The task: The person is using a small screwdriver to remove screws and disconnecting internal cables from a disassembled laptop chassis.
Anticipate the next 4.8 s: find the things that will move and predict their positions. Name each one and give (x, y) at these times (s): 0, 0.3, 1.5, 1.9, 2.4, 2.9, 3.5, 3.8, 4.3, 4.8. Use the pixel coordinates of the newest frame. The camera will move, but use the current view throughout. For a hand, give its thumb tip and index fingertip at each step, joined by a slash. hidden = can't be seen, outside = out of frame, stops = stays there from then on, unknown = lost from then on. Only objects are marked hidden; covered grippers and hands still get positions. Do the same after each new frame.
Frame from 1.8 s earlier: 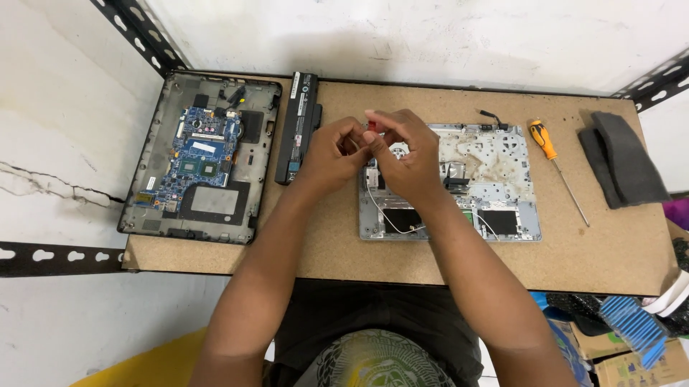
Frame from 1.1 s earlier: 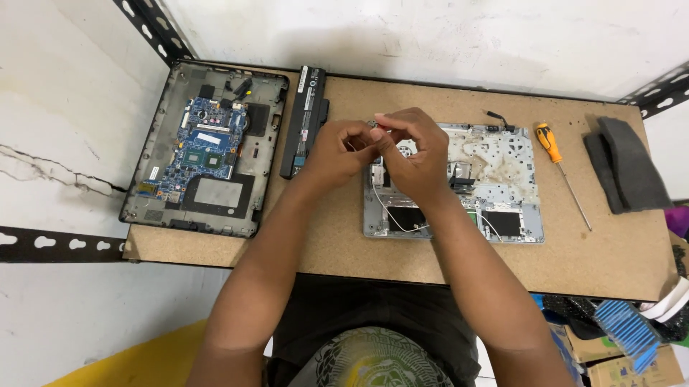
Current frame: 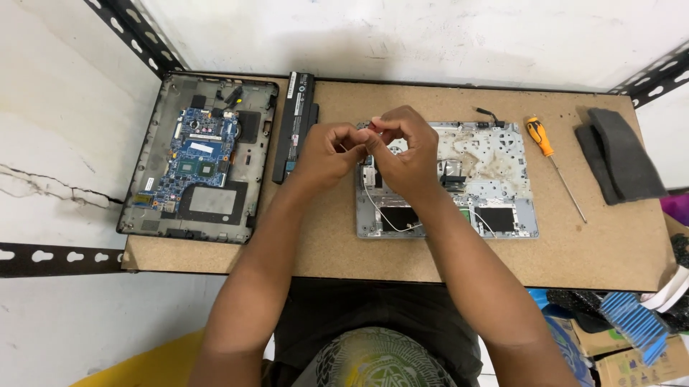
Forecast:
small red-handled screwdriver: (374, 128) (367, 126) (366, 126) (368, 127) (360, 134) (370, 134) (372, 127) (367, 128) stops
left hand: (377, 149)/(372, 147) (374, 149)/(366, 147) (367, 141)/(372, 131) (370, 143)/(372, 140) (376, 147)/(366, 144) (370, 141)/(379, 135) (375, 145)/(366, 142) stops
right hand: (359, 130)/(372, 122) (357, 130)/(365, 119) (362, 125)/(361, 113) (372, 121)/(363, 113) (363, 126)/(358, 113) (375, 120)/(358, 105) (355, 130)/(369, 113) (354, 132)/(362, 120) (357, 129)/(362, 119) (356, 128)/(357, 116)

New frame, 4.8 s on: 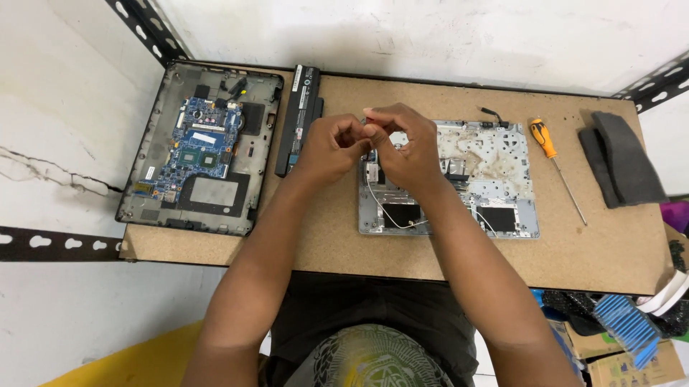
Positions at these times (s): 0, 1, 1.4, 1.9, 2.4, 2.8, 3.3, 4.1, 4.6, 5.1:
small red-handled screwdriver: (371, 123) (369, 127) (382, 120) (397, 117) (385, 125) (382, 124) (382, 125) (370, 133) stops
left hand: (375, 142)/(369, 142) (379, 142)/(366, 142) (369, 139)/(373, 131) (357, 135)/(361, 129) (361, 127)/(359, 124) (355, 122)/(355, 118) (355, 121)/(355, 119) (359, 128)/(361, 126) (382, 140)/(381, 137) (378, 143)/(372, 148)
right hand: (363, 122)/(364, 110) (357, 131)/(359, 111) (379, 117)/(376, 96) (403, 107)/(399, 89) (388, 113)/(383, 96) (384, 115)/(377, 98) (372, 124)/(375, 100) (368, 122)/(358, 111) (367, 122)/(355, 111) (363, 123)/(351, 113)

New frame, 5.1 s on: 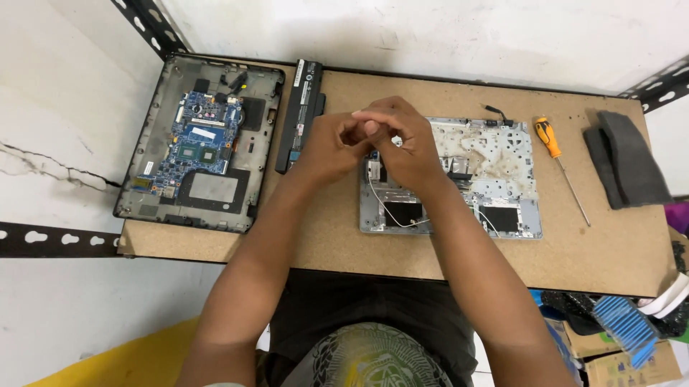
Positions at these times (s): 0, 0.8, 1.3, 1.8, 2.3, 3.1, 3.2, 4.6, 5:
left hand: (381, 141)/(374, 146) (386, 140)/(369, 144) (389, 137)/(377, 136) (385, 136)/(391, 131) (385, 140)/(381, 135) (383, 140)/(389, 136) (384, 140)/(390, 136) (374, 140)/(377, 145) (383, 139)/(367, 144)
right hand: (366, 120)/(355, 110) (373, 117)/(368, 104) (377, 115)/(375, 109) (388, 113)/(379, 109) (373, 118)/(372, 109) (381, 114)/(366, 114) (381, 113)/(366, 112) (375, 119)/(374, 112) (363, 123)/(372, 119)

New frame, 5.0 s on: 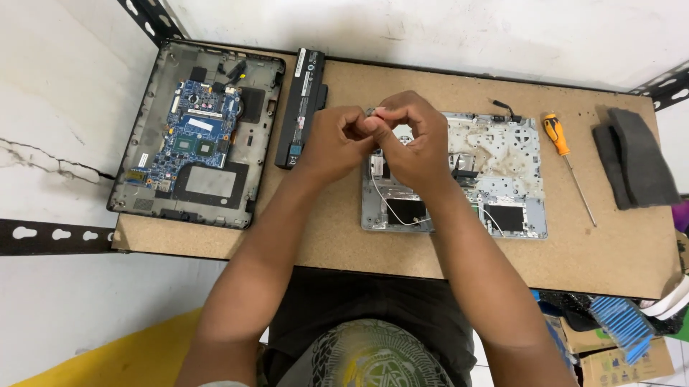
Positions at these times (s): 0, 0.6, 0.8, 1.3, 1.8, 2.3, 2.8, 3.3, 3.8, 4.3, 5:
left hand: (387, 134)/(370, 140) (381, 133)/(375, 142) (389, 135)/(372, 134) (386, 135)/(380, 137) (389, 135)/(384, 145) (391, 131)/(377, 133) (387, 133)/(378, 136) (390, 135)/(377, 133) (390, 133)/(383, 133) stops
right hand: (367, 118)/(377, 114) (372, 111)/(377, 104) (367, 114)/(377, 108) (374, 115)/(380, 104) (367, 114)/(386, 111) (370, 116)/(378, 108) (381, 110)/(378, 101) (380, 113)/(386, 107) (381, 111)/(380, 100) stops

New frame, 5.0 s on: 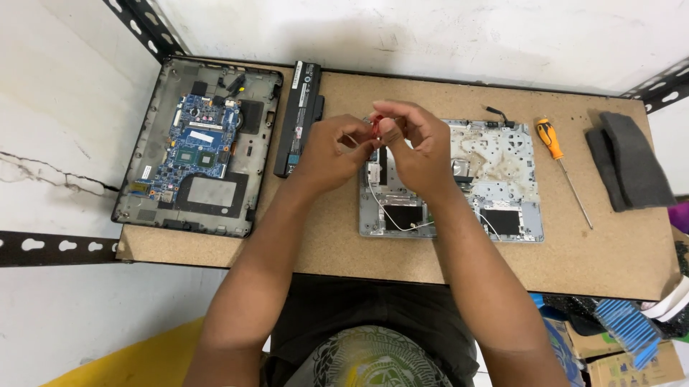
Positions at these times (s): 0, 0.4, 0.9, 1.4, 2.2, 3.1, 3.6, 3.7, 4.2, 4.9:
small red-handled screwdriver: (377, 128) (373, 128) (374, 128) (371, 123) stops
left hand: (382, 142)/(378, 138) (386, 146)/(372, 143) (382, 146)/(376, 140) (380, 136)/(379, 128) (370, 131)/(378, 119) (371, 130)/(379, 127) (369, 131)/(379, 130) stops

